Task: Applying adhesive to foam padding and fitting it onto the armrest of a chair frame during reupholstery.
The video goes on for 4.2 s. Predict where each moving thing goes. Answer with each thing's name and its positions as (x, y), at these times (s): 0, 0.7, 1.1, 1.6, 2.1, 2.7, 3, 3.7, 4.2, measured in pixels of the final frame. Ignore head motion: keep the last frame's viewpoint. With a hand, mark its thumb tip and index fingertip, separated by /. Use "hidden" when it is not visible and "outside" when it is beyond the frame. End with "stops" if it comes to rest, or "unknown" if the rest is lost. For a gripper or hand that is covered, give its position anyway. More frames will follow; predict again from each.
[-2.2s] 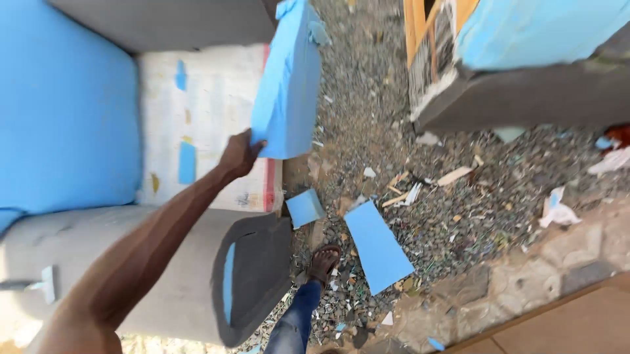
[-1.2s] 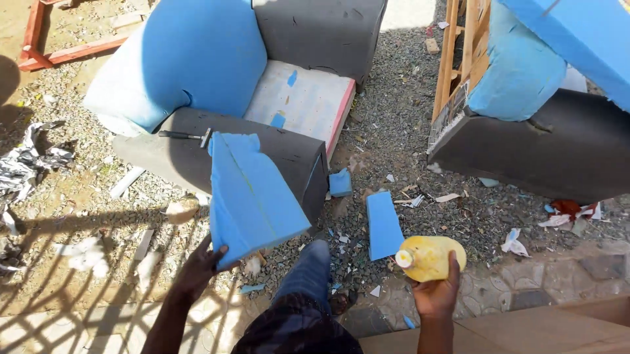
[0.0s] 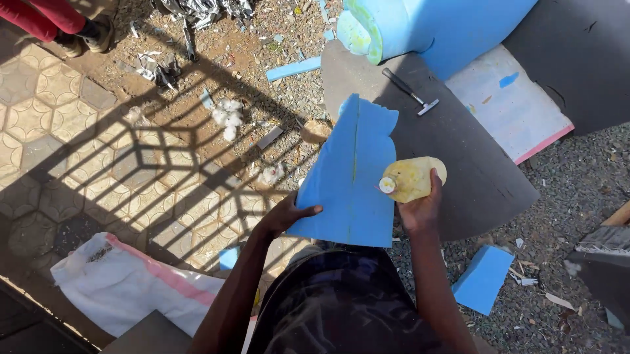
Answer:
wide blue foam piece with a seam: (351, 177) (294, 11) outside (341, 46) (352, 38) (340, 49) (325, 53) (325, 48) (309, 21)
yellow plastic glue bottle: (413, 179) (456, 99) (452, 100) (366, 111) (333, 127) (335, 116) (342, 103) (367, 98) (348, 109)
left hand: (334, 211)/(317, 197) (281, 44)/(250, 43) (287, 9)/outside (311, 29)/(334, 18) (319, 20)/(343, 1) (310, 27)/(334, 15) (294, 25)/(318, 25) (309, 25)/(311, 28) (292, 3)/outside
right hand: (437, 163)/(418, 157) (472, 91)/(470, 104) (462, 91)/(466, 109) (371, 100)/(377, 129) (337, 118)/(343, 148) (338, 109)/(345, 139) (343, 93)/(352, 126) (383, 94)/(382, 109) (367, 105)/(365, 109)

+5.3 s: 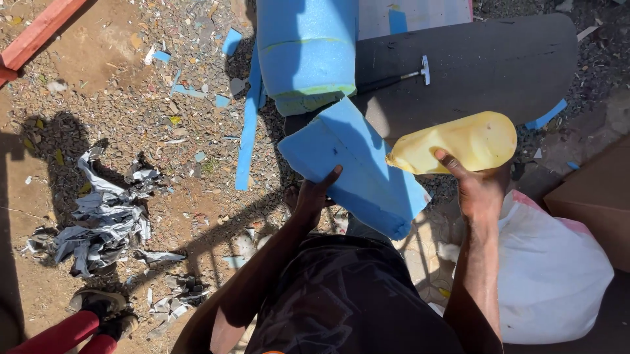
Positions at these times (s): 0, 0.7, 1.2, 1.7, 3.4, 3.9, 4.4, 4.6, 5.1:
wide blue foam piece with a seam: (352, 167) (344, 163) (332, 152) (330, 139) (323, 151) (350, 173) (371, 190) (389, 190) (411, 171)
yellow plastic glue bottle: (454, 145) (493, 133) (535, 136) (519, 61) (456, 79) (471, 101) (537, 192) (545, 211) (560, 216)
left hand: (337, 171)/(326, 161) (292, 141)/(306, 152) (290, 127)/(314, 137) (294, 111)/(318, 120) (289, 107)/(301, 132) unknown
right hand: (441, 150)/(475, 129) (508, 142)/(521, 123) (565, 132)/(565, 119) (538, 50)/(546, 48) (479, 69)/(489, 75) (496, 105)/(503, 105) (564, 207)/(567, 201) (572, 226)/(574, 218) (588, 226)/(576, 221)

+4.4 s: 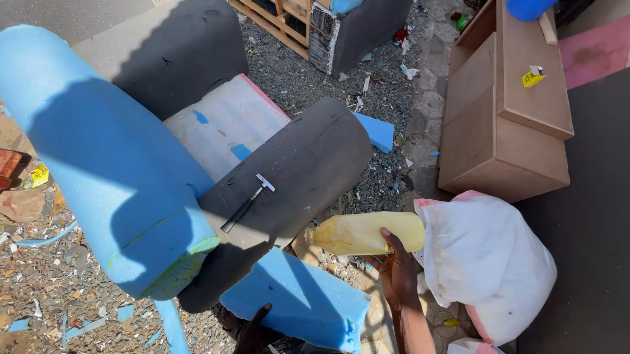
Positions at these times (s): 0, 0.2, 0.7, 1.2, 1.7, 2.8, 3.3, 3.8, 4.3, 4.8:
wide blue foam piece with a seam: (298, 298) (299, 295) (278, 283) (290, 280) (283, 281) (282, 277) (277, 282) (288, 288) (257, 273) (275, 270)
yellow plastic glue bottle: (367, 234) (385, 241) (394, 239) (365, 249) (350, 242) (315, 220) (318, 235) (302, 220) (334, 240) (331, 192)
left hand: outside/(262, 324) (272, 304)/(269, 299) (286, 279)/(259, 291) (272, 286)/(261, 307) (255, 295)/(246, 285) (252, 288)/(252, 285) (247, 286)/(250, 292) (258, 284)/(253, 295) (224, 287)/(231, 290) (240, 287)/(240, 287)
right hand: (385, 235)/(393, 223) (403, 243)/(409, 230) (410, 237)/(408, 234) (374, 241)/(398, 231) (363, 242)/(372, 222) (307, 227)/(328, 201) (311, 245)/(329, 207) (298, 226)/(318, 197) (328, 252)/(340, 218) (326, 193)/(346, 174)

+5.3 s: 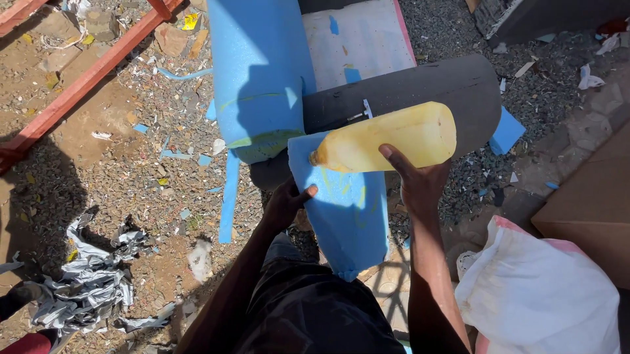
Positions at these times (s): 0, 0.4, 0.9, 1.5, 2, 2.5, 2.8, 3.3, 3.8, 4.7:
wide blue foam piece with a seam: (343, 205) (322, 179) (334, 176) (316, 168) (274, 157) (281, 161) (275, 147) (273, 124) (296, 129) (251, 68)
yellow plastic glue bottle: (387, 139) (397, 175) (441, 158) (397, 168) (425, 169) (370, 145) (349, 128) (342, 96) (353, 81) (408, 175)
left hand: (317, 184)/(311, 183) (296, 168)/(294, 175) (305, 159)/(305, 168) (292, 160)/(291, 163) (233, 163)/(241, 170) (242, 156)/(250, 161) (237, 144)/(240, 151) (233, 95)/(239, 105) (261, 93)/(253, 102) (204, 79)/(217, 80)
right hand: (378, 141)/(428, 118) (390, 180)/(424, 152) (430, 159)/(469, 146) (406, 159)/(428, 149) (439, 161)/(446, 159) (369, 138)/(390, 130) (341, 122)/(365, 109) (333, 95)/(362, 84) (349, 78)/(367, 78) (422, 175)/(430, 180)

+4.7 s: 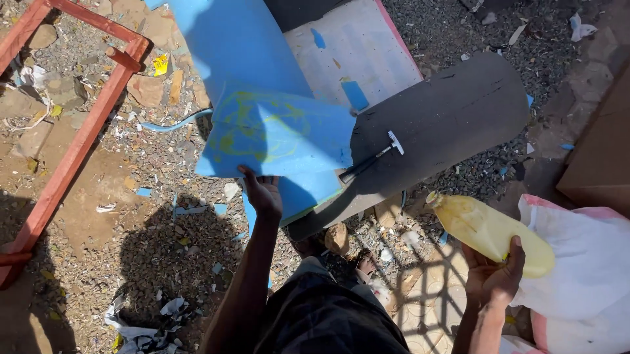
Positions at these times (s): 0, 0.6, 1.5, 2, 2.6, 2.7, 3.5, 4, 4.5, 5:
wide blue foam piece with a seam: (276, 138) (274, 154) stops
tapered blue foam block: (530, 100) (530, 100) (530, 100) (530, 100) (530, 100) (530, 100) (525, 102) outside outside outside
yellow plastic glue bottle: (491, 233) (489, 231) (604, 289) outside outside outside (620, 145) outside outside outside
left hand: (239, 172)/(243, 160) (255, 203)/(259, 199) (380, 211)/(391, 209) (523, 214)/(514, 224) (582, 133)/(566, 141) (588, 116)/(569, 126) (515, 105)/(505, 87) outside outside outside
right hand: (517, 241)/(512, 230) (513, 238)/(509, 230) outside/(623, 296) outside outside outside (611, 138)/(603, 140) outside outside outside

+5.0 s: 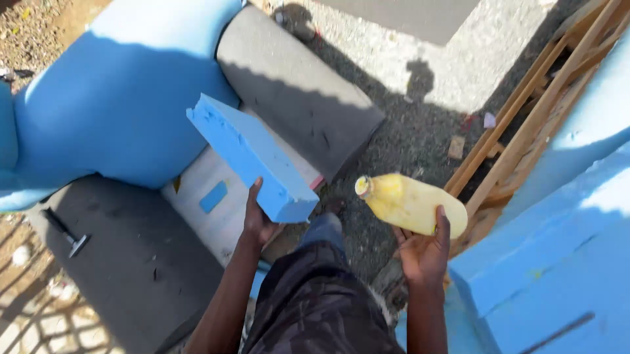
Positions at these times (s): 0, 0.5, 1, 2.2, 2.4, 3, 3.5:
tapered blue foam block: (252, 159) (291, 72) (316, 100) (307, 86) (298, 90) stops
yellow plastic glue bottle: (413, 205) (516, 92) outside outside outside outside outside
left hand: (263, 174)/(281, 175) (320, 94)/(321, 95) (360, 92)/(322, 114) (290, 16)/(269, 38) outside outside outside
right hand: (447, 205)/(429, 199) (551, 85)/(523, 93) outside outside outside outside outside

